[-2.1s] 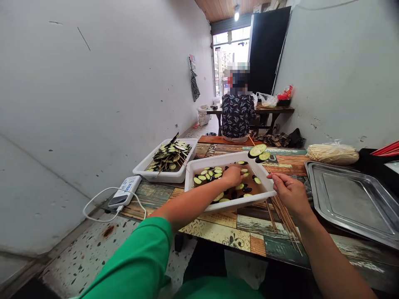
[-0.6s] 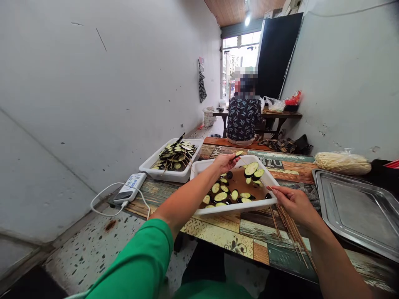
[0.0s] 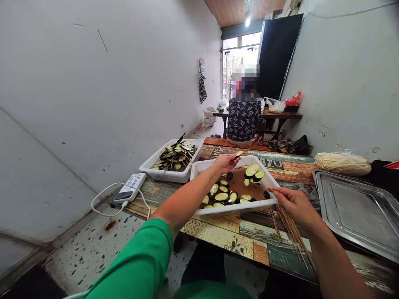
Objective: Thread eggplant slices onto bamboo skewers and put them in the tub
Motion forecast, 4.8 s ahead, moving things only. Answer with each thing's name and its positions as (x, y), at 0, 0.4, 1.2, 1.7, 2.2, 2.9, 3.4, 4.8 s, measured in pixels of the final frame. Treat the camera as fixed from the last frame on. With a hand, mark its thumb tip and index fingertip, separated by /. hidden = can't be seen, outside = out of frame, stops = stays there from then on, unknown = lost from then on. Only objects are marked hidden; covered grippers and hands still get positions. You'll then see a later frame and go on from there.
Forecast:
bamboo skewer with eggplant slices: (256, 174) (257, 174) (259, 169) (263, 166) (261, 167) (257, 169) (254, 172) (253, 173)
eggplant slice: (239, 154) (242, 154) (251, 158) (256, 156) (253, 157) (250, 160) (247, 162) (245, 163)
eggplant slice: hidden hidden hidden hidden (237, 163) (240, 166) (235, 157) (237, 154)
left hand: (237, 155)/(236, 155) (239, 156)/(239, 156) (243, 160)/(244, 163) (247, 190)/(247, 184) (239, 158)/(237, 160) (239, 162)/(238, 161) (233, 154)/(235, 157) (235, 155)/(235, 157)

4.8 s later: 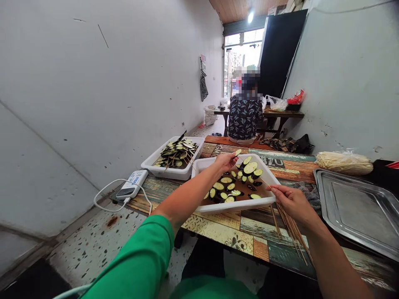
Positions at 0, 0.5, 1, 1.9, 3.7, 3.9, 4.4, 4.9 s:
bamboo skewer with eggplant slices: (254, 171) (256, 171) (256, 169) (260, 163) hidden hidden hidden hidden
eggplant slice: (246, 161) (249, 161) (250, 159) (255, 154) hidden hidden hidden hidden
eggplant slice: (238, 152) (242, 152) (246, 154) (251, 149) hidden hidden hidden hidden
left hand: (236, 153)/(236, 155) (241, 154)/(238, 154) (246, 156)/(243, 158) (251, 180)/(251, 181) unknown
right hand: (271, 189)/(264, 190) (272, 189)/(265, 192) (271, 188)/(264, 190) (275, 185)/(267, 186) (220, 140)/(222, 150) (275, 167)/(272, 175) (277, 202)/(280, 203) unknown

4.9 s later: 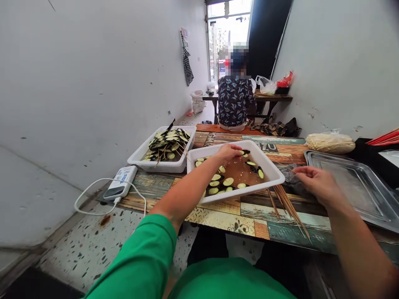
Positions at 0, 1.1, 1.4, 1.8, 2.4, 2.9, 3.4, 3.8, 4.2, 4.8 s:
bamboo skewer: hidden (255, 160) (252, 157) (252, 156) (255, 158) (265, 154) (264, 153) (263, 154) (261, 156) (255, 160)
eggplant slice: (246, 152) (237, 140) (235, 140) (237, 140) (242, 141) (265, 152) (264, 153) (263, 153) (261, 155) (257, 162)
eggplant slice: hidden hidden hidden hidden hidden hidden hidden hidden (246, 154) (234, 142)
left hand: (243, 153)/(244, 149) (234, 141)/(234, 139) (234, 140)/(233, 140) (235, 140)/(235, 140) (240, 143)/(239, 141) (248, 161)/(248, 160) (243, 184)/(249, 183) (248, 190)/(256, 192) (248, 160)/(249, 159) (235, 143)/(232, 142)

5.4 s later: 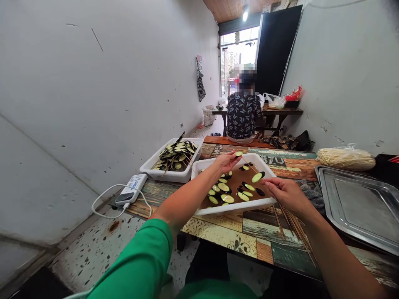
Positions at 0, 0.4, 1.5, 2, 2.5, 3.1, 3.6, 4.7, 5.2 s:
bamboo skewer: (256, 175) (257, 176) (258, 174) (258, 174) (270, 171) (258, 176) (259, 175) (265, 169) (265, 169)
eggplant slice: (257, 177) (257, 176) (259, 175) (259, 175) (272, 174) (260, 178) (261, 178) (265, 169) (266, 169)
eggplant slice: (239, 154) (240, 153) (245, 152) (245, 152) (234, 159) (239, 155) (242, 155) (263, 163) (263, 163)
left hand: (236, 155)/(236, 151) (237, 155)/(240, 153) (243, 155)/(244, 153) (243, 151)/(245, 153) (240, 155)/(238, 154) (238, 154)/(237, 153) (242, 155)/(241, 154) (251, 166)/(250, 167) (248, 177)/(248, 176)
right hand: (264, 183)/(258, 184) (264, 182)/(258, 183) (266, 182)/(258, 181) (265, 183)/(258, 182) (278, 179)/(270, 183) (268, 184)/(261, 187) (269, 184)/(261, 188) (271, 176)/(264, 177) (271, 177)/(264, 177)

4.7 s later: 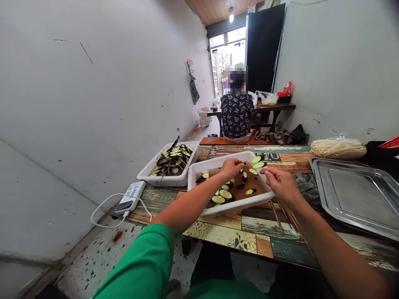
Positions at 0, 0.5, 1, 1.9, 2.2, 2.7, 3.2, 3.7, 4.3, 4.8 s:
bamboo skewer: (259, 165) (259, 165) (258, 167) (253, 173) (253, 173) (254, 172) (253, 173) (253, 173) (259, 172) (259, 170)
eggplant slice: (259, 165) (259, 165) (259, 166) (254, 175) (255, 174) (256, 174) (255, 175) (255, 174) (261, 172) (260, 172)
eggplant slice: (256, 159) (256, 159) (256, 161) (250, 170) (251, 169) (252, 168) (251, 169) (251, 170) (256, 168) (256, 166)
left hand: (246, 163)/(246, 164) (244, 174)/(245, 174) (239, 188)/(239, 185) (235, 156)/(234, 153) (238, 157)/(236, 152) (238, 158)/(234, 154) (232, 154)/(232, 153) (234, 154)/(235, 152) (240, 164)/(240, 163) (245, 166)/(247, 162)
right hand: (265, 171)/(258, 173) (265, 172)/(259, 173) (265, 173)/(259, 174) (262, 180)/(256, 182) (263, 180)/(257, 181) (264, 179)/(257, 181) (262, 180)/(256, 182) (263, 180)/(256, 182) (269, 178)/(262, 181) (268, 178)/(262, 182)

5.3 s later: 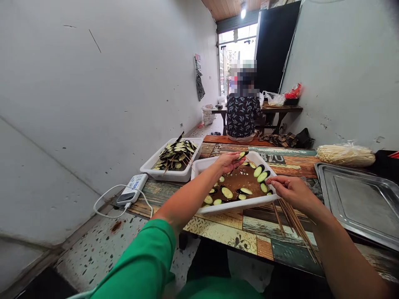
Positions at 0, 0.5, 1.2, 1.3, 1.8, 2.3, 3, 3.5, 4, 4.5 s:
eggplant slice: (243, 154) (242, 152) (244, 152) (244, 152) (247, 151) (257, 158) (257, 160) (253, 165) stops
eggplant slice: hidden hidden hidden hidden hidden hidden (247, 163) (241, 153) stops
left hand: (240, 156)/(241, 153) (240, 157)/(242, 151) (240, 153)/(240, 152) (240, 153)/(240, 152) (243, 155)/(243, 153) (255, 159)/(255, 160) (249, 168)/(249, 165) (239, 155)/(239, 154) stops

